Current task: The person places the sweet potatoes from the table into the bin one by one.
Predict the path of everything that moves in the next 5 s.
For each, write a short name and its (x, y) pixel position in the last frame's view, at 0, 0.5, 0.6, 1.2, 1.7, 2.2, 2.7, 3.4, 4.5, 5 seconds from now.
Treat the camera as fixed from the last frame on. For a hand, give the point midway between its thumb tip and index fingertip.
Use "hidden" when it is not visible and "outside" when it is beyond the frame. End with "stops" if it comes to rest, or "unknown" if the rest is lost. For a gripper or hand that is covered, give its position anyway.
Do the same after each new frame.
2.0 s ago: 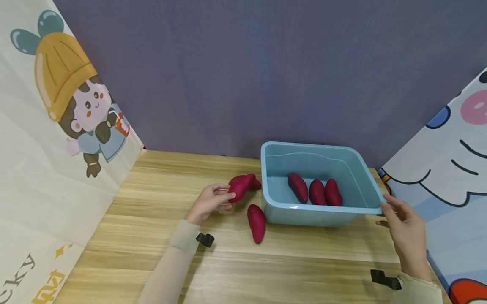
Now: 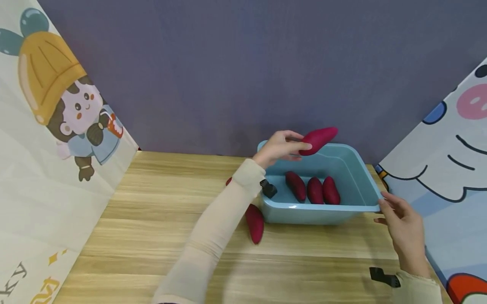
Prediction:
purple-red sweet potato: (317, 140) (318, 160) (317, 165) (292, 198) stops
left hand: (311, 142) (314, 160) (313, 163) (313, 163) (317, 152) (284, 143) (249, 157) (230, 174) (234, 179) (231, 179)

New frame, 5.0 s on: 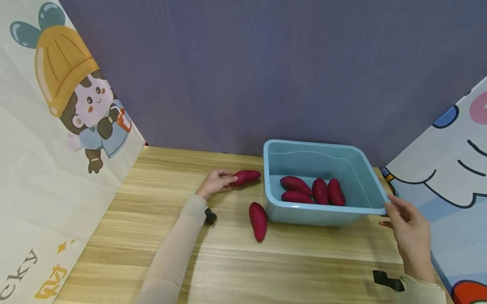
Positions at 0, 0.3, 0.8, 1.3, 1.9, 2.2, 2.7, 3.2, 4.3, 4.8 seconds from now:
purple-red sweet potato: (244, 177) (241, 170) (242, 150) (273, 134) (321, 134) (331, 139) (324, 167) (323, 170) (316, 193) (316, 193)
left hand: (237, 177) (233, 171) (233, 151) (262, 134) (309, 133) (319, 138) (318, 162) (317, 164) (310, 145) (248, 164)

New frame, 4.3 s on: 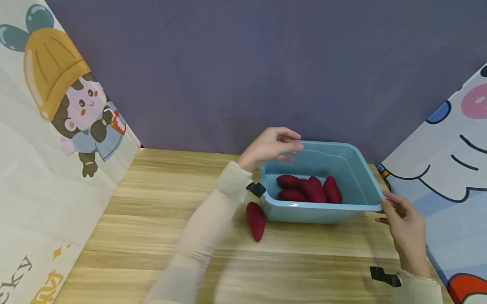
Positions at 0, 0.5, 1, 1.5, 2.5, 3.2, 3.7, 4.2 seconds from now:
purple-red sweet potato: (256, 220) (256, 220) (256, 220) (256, 220) (253, 221) (238, 196) (246, 166) (280, 142)
left hand: (305, 144) (243, 164) (241, 202) (248, 210) (250, 211) (234, 186) (242, 154) (278, 130)

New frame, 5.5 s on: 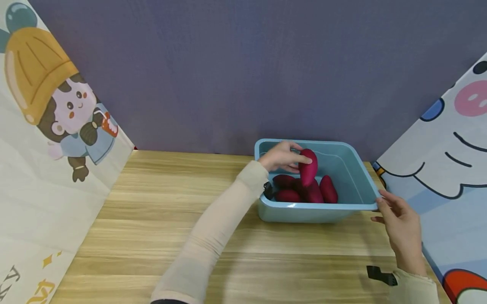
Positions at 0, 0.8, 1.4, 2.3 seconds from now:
left hand: (311, 155) (310, 156) (312, 148) (252, 159)

